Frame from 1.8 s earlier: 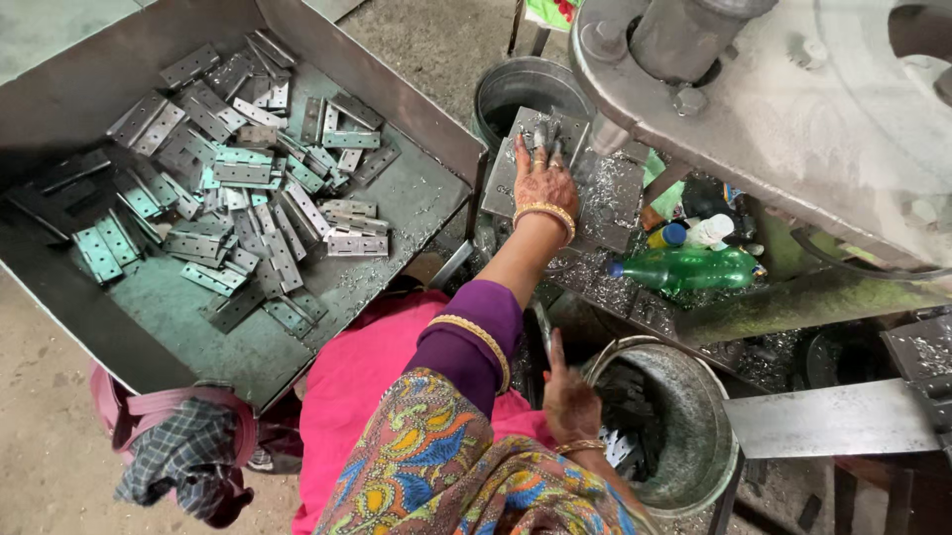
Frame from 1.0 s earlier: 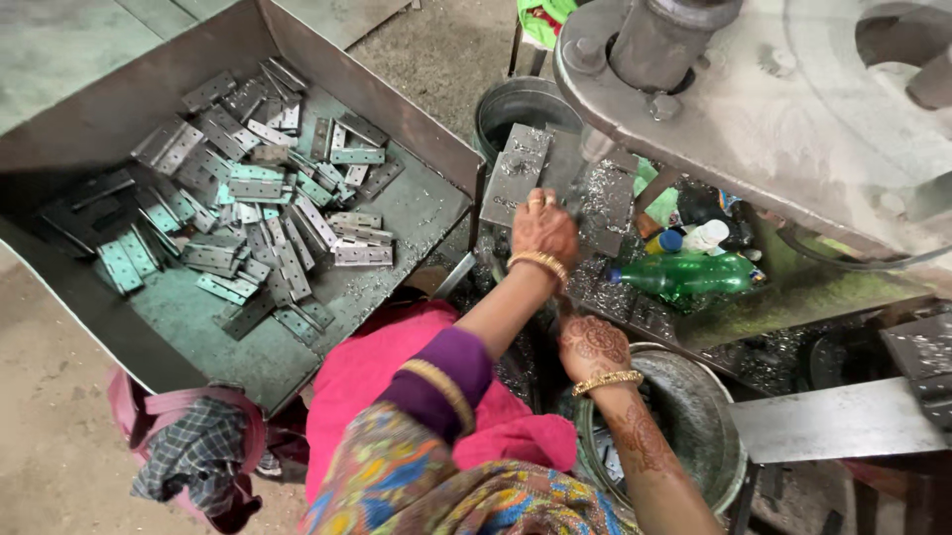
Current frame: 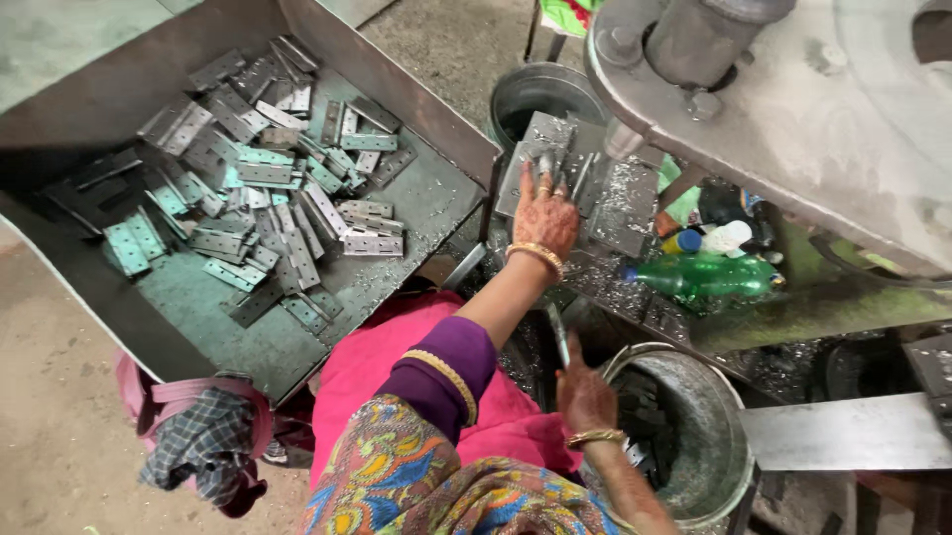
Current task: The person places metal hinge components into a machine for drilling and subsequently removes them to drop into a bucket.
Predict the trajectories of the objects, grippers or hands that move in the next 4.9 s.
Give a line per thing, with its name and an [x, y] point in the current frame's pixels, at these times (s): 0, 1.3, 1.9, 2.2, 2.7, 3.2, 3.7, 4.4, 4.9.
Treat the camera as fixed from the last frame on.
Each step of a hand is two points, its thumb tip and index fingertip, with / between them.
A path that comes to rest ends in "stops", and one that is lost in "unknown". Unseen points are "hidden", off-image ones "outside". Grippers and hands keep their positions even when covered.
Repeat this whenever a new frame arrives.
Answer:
metal machine lever: [558, 330] [554, 326] [568, 339] [570, 335] [562, 325] [564, 296] [564, 299] [560, 329] [556, 319]
steel hinge: [574, 175] [552, 155] hidden hidden hidden hidden hidden hidden hidden
steel hinge: [373, 242] [373, 242] [387, 251] [381, 236] [522, 207] [569, 182] [574, 173] [578, 173] [572, 157]
left hand: [564, 210]/[558, 198] [542, 198]/[545, 174] [384, 264]/[381, 239] [379, 261]/[379, 242] [509, 237]/[519, 226] [556, 223]/[555, 210] [565, 212]/[561, 201] [560, 204]/[560, 182] [564, 198]/[564, 179]
right hand: [557, 367]/[574, 327] [560, 370]/[571, 326] [572, 382]/[585, 332] [576, 381]/[589, 330] [568, 366]/[579, 320] [579, 327]/[579, 307] [576, 340]/[582, 318] [562, 369]/[575, 325] [566, 363]/[575, 324]

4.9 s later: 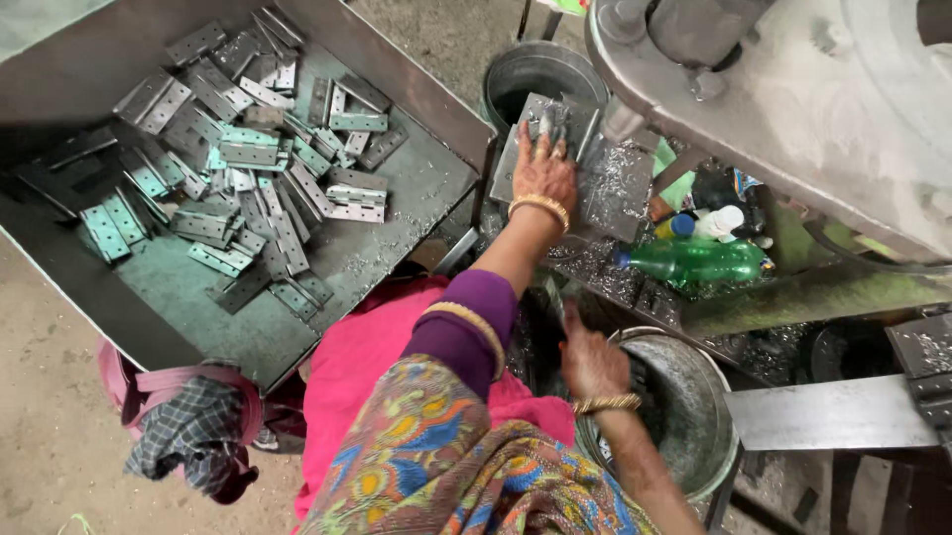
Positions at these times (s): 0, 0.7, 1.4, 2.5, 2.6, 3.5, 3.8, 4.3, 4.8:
metal machine lever: [555, 300] [570, 282] [565, 292] [555, 302] [554, 295] [573, 325] [567, 323] [566, 325] [568, 307]
steel hinge: [577, 134] [575, 189] [566, 176] [571, 148] [566, 142] hidden hidden hidden hidden
steel hinge: [357, 204] [357, 204] [357, 204] [357, 204] [357, 204] [412, 220] [404, 230] [400, 232] [587, 209]
left hand: [567, 177]/[566, 158] [565, 222]/[556, 215] [563, 218]/[555, 193] [568, 192]/[566, 170] [568, 189]/[563, 168] [402, 233]/[399, 230] [398, 245]/[383, 230] [399, 232]/[387, 217] [561, 238]/[573, 204]
right hand: [564, 344]/[574, 305] [577, 319]/[580, 291] [565, 330]/[574, 297] [560, 344]/[573, 309] [562, 332]/[571, 304] [570, 362]/[586, 322] [568, 360]/[579, 319] [566, 361]/[578, 326] [572, 341]/[587, 314]

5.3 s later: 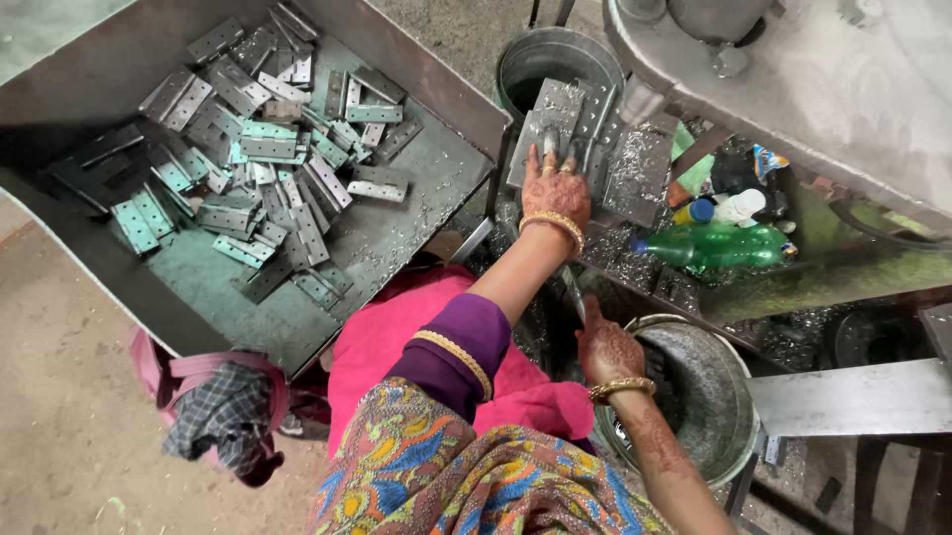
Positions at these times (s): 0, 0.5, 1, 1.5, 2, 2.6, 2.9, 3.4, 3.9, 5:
metal machine lever: [574, 293] [571, 291] [572, 278] [571, 274] [572, 273] [578, 276] [577, 284] [566, 309] [565, 301] [578, 310]
steel hinge: [586, 152] [584, 152] [591, 121] [586, 129] [587, 167] [584, 184] [585, 152] [580, 158] [582, 144] hidden
left hand: [578, 189]/[574, 175] [572, 188]/[569, 171] [576, 176]/[573, 167] [580, 167]/[578, 149] [566, 204]/[567, 184] [571, 221]/[565, 219] [580, 198]/[567, 197] [574, 201]/[569, 187] [575, 182]/[570, 163] [454, 189]/[454, 170]
right hand: [579, 330]/[593, 296] [583, 334]/[596, 293] [591, 317]/[597, 286] [591, 317]/[594, 301] [593, 307]/[593, 293] [598, 303]/[598, 296] [589, 317]/[596, 297] [575, 340]/[588, 300] [571, 344]/[586, 303] [580, 351]/[591, 307]

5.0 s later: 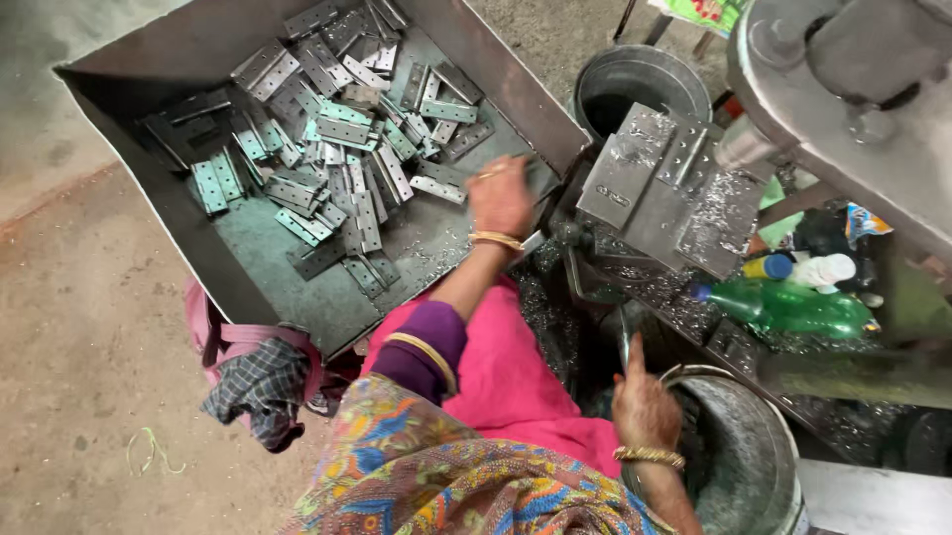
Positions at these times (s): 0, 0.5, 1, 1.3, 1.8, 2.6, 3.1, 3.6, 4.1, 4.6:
metal machine lever: [625, 336] [628, 330] [625, 324] [624, 304] [629, 313] [628, 310] [619, 321] [635, 297] [640, 304] [626, 326]
steel hinge: [440, 183] [457, 209] [683, 173] [686, 169] [690, 181] [688, 176] [697, 150] [672, 232] [685, 224] [686, 193]
left hand: [520, 189]/[523, 169] [453, 213]/[457, 213] [644, 217]/[646, 200] [651, 241]/[638, 213] [650, 224]/[647, 201] [659, 205]/[649, 197] [662, 194]/[663, 173] [628, 250]/[642, 233] [646, 240]/[643, 229] [652, 219]/[646, 207]
right hand: [619, 378]/[639, 335] [623, 378]/[645, 330] [627, 360]/[642, 329] [641, 335]/[646, 333] [631, 353]/[647, 336] [629, 355]/[644, 327] [623, 356]/[639, 325] [642, 333]/[648, 323] [650, 336]/[653, 329] [624, 359]/[644, 325]

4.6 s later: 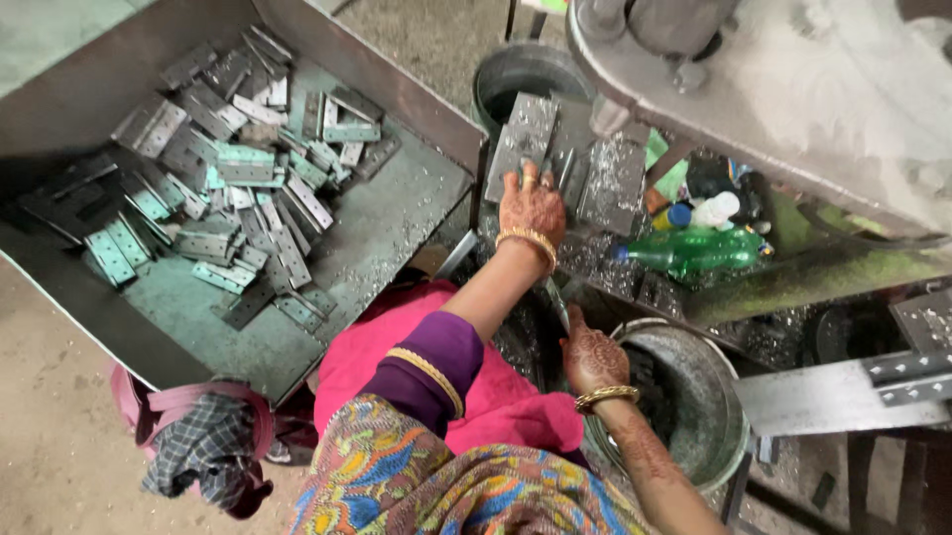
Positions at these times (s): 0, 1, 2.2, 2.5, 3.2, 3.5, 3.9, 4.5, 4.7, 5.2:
steel hinge: [559, 174] [563, 152] hidden hidden hidden hidden hidden hidden hidden hidden
steel hinge: [308, 204] [308, 204] [293, 229] [313, 196] [557, 150] [554, 168] [559, 166] [561, 152] [568, 152] [567, 135]
left hand: [555, 204]/[549, 194] [561, 182]/[553, 169] [316, 235]/[302, 218] [325, 198]/[318, 175] [549, 209]/[543, 192] [546, 212]/[548, 195] [552, 202]/[551, 187] [556, 190]/[551, 170] [560, 188]/[555, 170] [556, 180]/[555, 157]

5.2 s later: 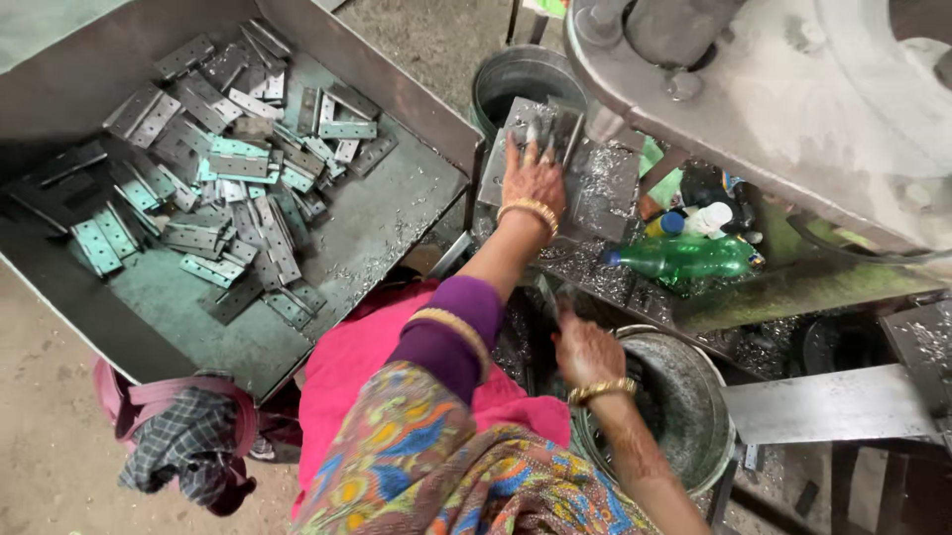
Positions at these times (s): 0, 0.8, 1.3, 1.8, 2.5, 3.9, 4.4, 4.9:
metal machine lever: [549, 299] [557, 281] [553, 307] [551, 296] [552, 316] [567, 308] [569, 328] [562, 322]
steel hinge: [564, 137] [554, 193] [557, 177] [556, 161] [559, 169] [574, 137] hidden hidden
steel hinge: hidden hidden hidden hidden hidden hidden [298, 222] [286, 237]
left hand: [554, 181]/[553, 158] [547, 227]/[541, 214] [554, 204]/[547, 184] [551, 203]/[548, 184] [555, 200]/[548, 195] [574, 177]/[567, 159] [345, 234]/[331, 226] [305, 249]/[301, 243]
right hand: [555, 339]/[566, 303] [567, 309]/[573, 297] [556, 338]/[569, 308] [555, 335]/[566, 305] [555, 348]/[568, 319] [566, 334]/[576, 306] [564, 353]/[578, 319] [558, 351]/[570, 316]

